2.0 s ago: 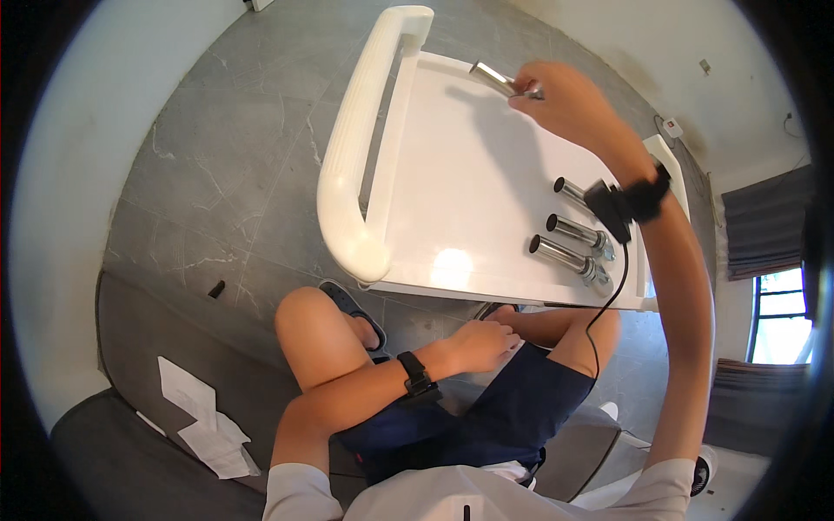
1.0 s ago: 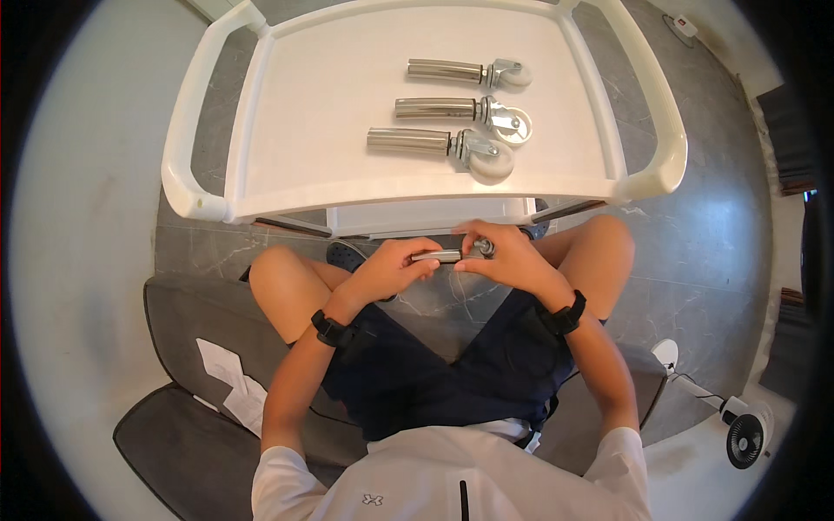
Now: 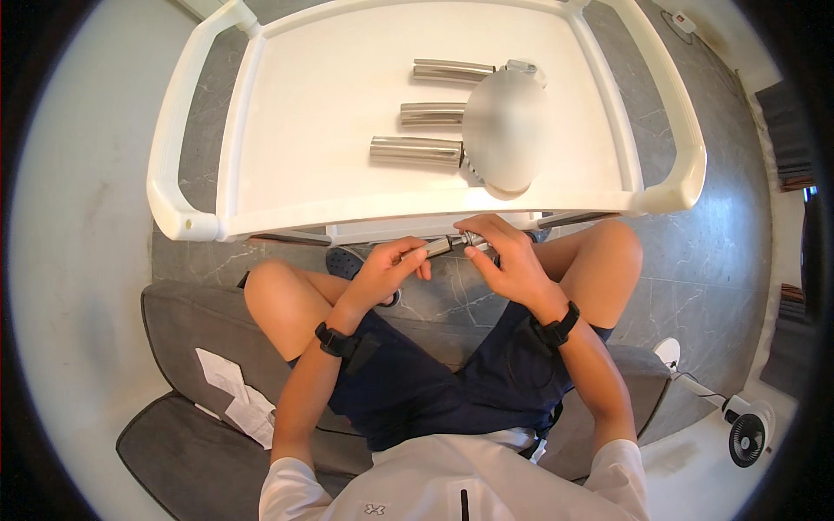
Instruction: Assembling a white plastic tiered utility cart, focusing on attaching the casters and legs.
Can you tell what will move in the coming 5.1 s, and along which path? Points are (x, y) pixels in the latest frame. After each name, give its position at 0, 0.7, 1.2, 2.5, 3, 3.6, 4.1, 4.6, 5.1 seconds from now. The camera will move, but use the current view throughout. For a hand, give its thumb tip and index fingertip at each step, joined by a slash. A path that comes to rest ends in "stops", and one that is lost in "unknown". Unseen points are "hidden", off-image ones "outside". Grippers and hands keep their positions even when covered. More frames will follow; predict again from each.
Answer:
left hand: (424, 253)/(434, 256) (429, 258)/(433, 246) (428, 258)/(435, 252) (422, 247)/(426, 230) (416, 248)/(421, 226) (420, 259)/(425, 233) (421, 252)/(426, 238) (419, 252)/(425, 234) (419, 254)/(421, 233)

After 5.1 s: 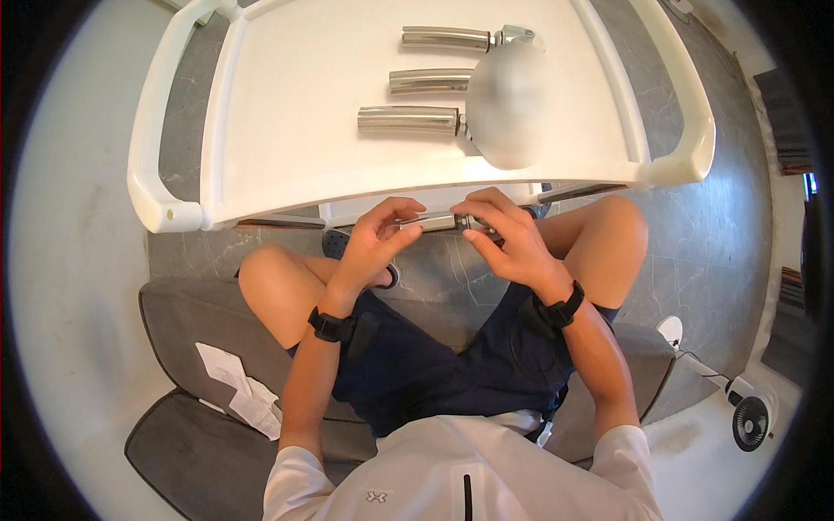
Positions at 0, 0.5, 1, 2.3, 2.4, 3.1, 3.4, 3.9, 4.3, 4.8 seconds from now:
left hand: (417, 234)/(418, 212) (418, 224)/(425, 214) (418, 228)/(423, 213) (425, 226)/(430, 208) (422, 228)/(428, 212) (421, 228)/(425, 216) (425, 231)/(426, 218) (425, 230)/(425, 219) (427, 235)/(422, 217) (389, 296)/(421, 275)

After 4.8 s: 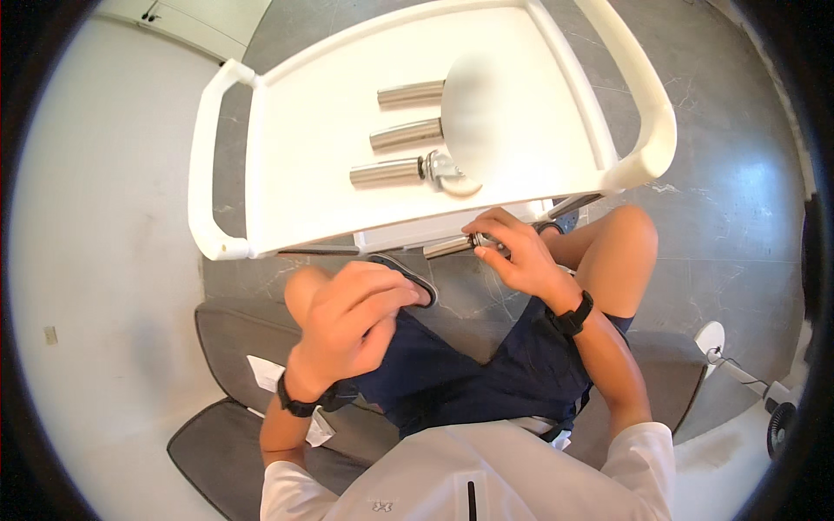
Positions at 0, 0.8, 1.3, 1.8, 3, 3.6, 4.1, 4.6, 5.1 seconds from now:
caster wheel with chrome leg: (469, 242) (473, 235) (473, 239) (427, 396) (362, 425) hidden hidden hidden hidden
bunch of three casters with chrome legs: (427, 134) (429, 121) (335, 237) (378, 373) (339, 407) (327, 402) stops
left hand: (385, 307)/(407, 290) (393, 141)/(421, 92) (341, 247)/(320, 208) (406, 404)/(386, 365) (349, 410)/(333, 413) (327, 321)/(325, 303) (375, 247)/(362, 243) (378, 232)/(377, 232) (353, 228)/(362, 231)
right hand: (481, 249)/(471, 230) (485, 245)/(476, 224) (486, 247)/(475, 226) (416, 408)/(400, 387) (506, 234)/(499, 212) (577, 211)/(578, 211) (546, 197)/(552, 189) (547, 195)/(556, 186) (556, 178)/(560, 161)

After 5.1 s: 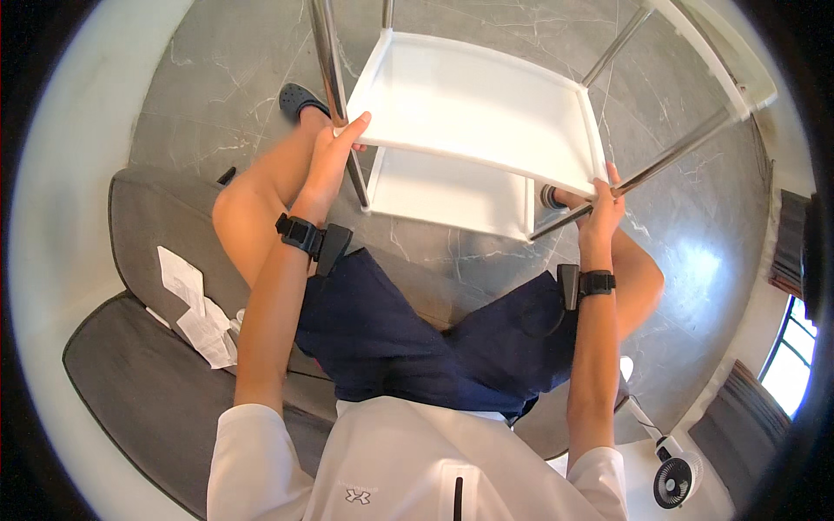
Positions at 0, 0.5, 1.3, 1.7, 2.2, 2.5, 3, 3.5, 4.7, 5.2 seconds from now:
caster wheel with chrome leg: hidden hidden hidden hidden hidden hidden hidden (274, 354) (205, 305) (415, 200)
left hand: (368, 118)/(370, 126) (378, 52)/(376, 64) (391, 57)/(389, 73) (385, 66)/(387, 78) (371, 157)/(363, 163) (363, 182)/(354, 189) (371, 122)/(367, 128) (181, 250)/(185, 238) (204, 291)/(187, 282) (405, 200)/(406, 198)
right hand: (599, 180)/(606, 167) (608, 128)/(605, 132) (574, 122)/(574, 129) (571, 123)/(569, 129) (550, 199)/(551, 200) (539, 215)/(541, 222) (561, 160)/(560, 162) (570, 149)/(576, 141) (519, 157)/(526, 136) (471, 180)/(468, 150)

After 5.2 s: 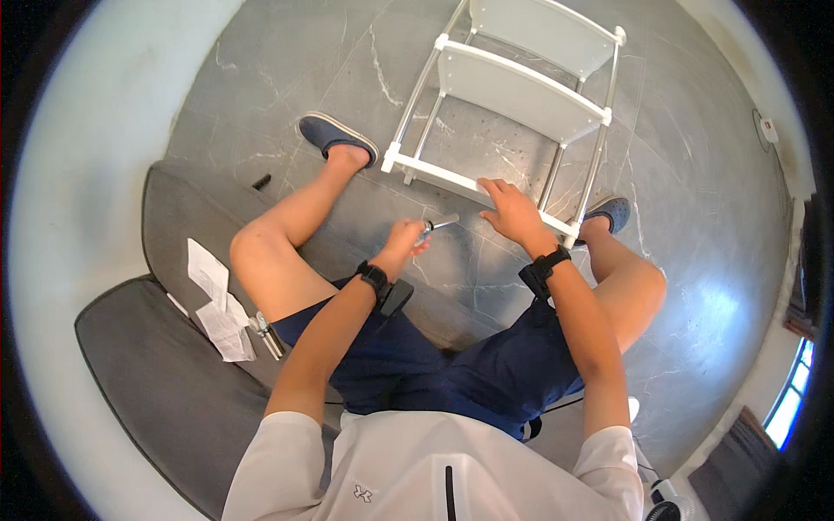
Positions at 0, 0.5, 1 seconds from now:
caster wheel with chrome leg: (433, 228) (399, 216) (412, 207)
left hand: (422, 228)/(424, 225) (395, 214)/(397, 212) (407, 206)/(407, 208)

